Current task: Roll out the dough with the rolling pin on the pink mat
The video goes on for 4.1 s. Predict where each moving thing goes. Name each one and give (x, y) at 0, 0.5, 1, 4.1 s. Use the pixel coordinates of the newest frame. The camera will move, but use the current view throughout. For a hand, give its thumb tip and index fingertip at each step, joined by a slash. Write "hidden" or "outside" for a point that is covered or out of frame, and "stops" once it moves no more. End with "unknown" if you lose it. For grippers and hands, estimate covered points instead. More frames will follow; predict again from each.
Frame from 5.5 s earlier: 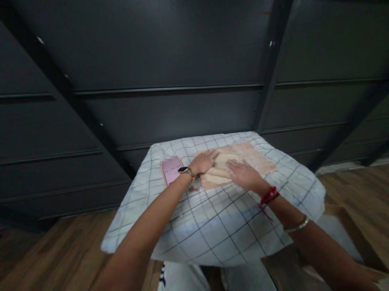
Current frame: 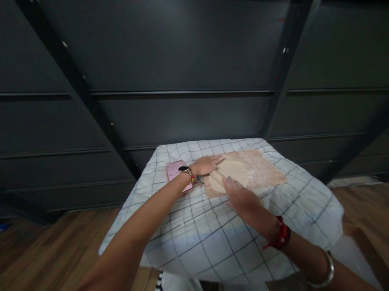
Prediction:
wooden rolling pin: (221, 179) (226, 178) (224, 180) (212, 179)
right hand: (231, 196)/(222, 182) (235, 190)/(231, 178) (237, 191)/(227, 180) (218, 197)/(215, 183)

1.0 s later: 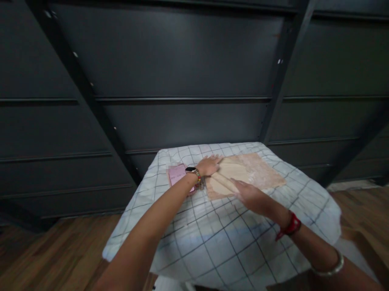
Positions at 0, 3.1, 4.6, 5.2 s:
wooden rolling pin: (225, 182) (214, 181) (234, 170) (225, 166)
right hand: (238, 192)/(228, 182) (220, 199)/(216, 185) (250, 176)/(239, 170) (239, 171)/(234, 163)

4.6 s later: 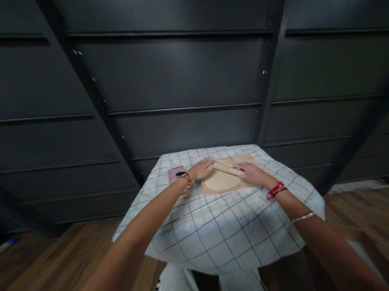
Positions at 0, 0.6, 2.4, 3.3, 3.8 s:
wooden rolling pin: (226, 169) (219, 167) (221, 178) (219, 176) (220, 182)
right hand: (240, 174)/(230, 169) (232, 170)/(227, 164) (223, 170)/(218, 165) (221, 169)/(215, 164) (222, 175)/(217, 166)

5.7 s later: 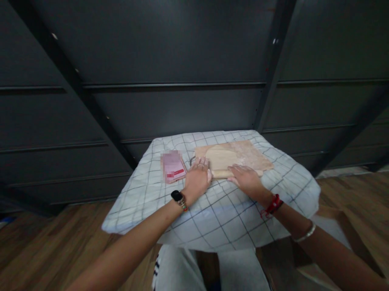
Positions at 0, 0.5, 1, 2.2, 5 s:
wooden rolling pin: (221, 174) (227, 166) (228, 165) (231, 161) (233, 157)
left hand: (209, 172)/(207, 162) (214, 159)/(212, 152) (217, 160)/(216, 157) (221, 153)/(221, 149) unknown
right hand: (228, 180)/(228, 171) (232, 167)/(229, 160) (233, 159)/(230, 156) (238, 160)/(235, 151) (244, 151)/(239, 143)

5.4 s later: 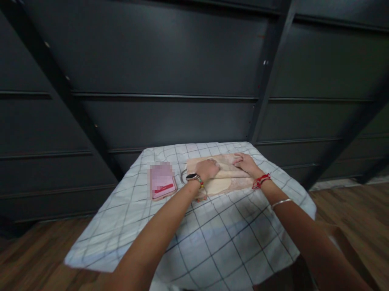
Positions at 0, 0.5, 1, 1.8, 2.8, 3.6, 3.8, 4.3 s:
left hand: (219, 166)/(217, 169) (216, 163)/(217, 161) (220, 162)/(222, 167) (219, 162)/(221, 166) (209, 157)/(211, 159) (208, 165)/(214, 159) (211, 166)/(220, 155) (209, 168)/(218, 168)
right hand: (236, 165)/(233, 155) (225, 157)/(224, 151) (225, 159)/(225, 150) (224, 159)/(225, 150) (225, 158)/(225, 159) (226, 160)/(226, 160) (226, 160)/(226, 161) (224, 163)/(222, 161)

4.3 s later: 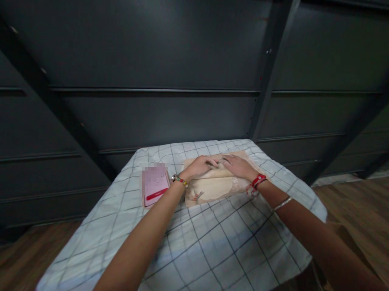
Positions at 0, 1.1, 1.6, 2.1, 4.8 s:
wooden rolling pin: (216, 174) (216, 174) (221, 178) (226, 181) (227, 175)
left hand: (208, 170)/(218, 169) (215, 164)/(217, 171) (212, 164)/(214, 166) (215, 172)/(214, 167) (212, 162)/(209, 154)
right hand: (225, 164)/(222, 161) (226, 165)/(225, 164) (225, 167)/(223, 163) (228, 174)/(226, 168) unknown

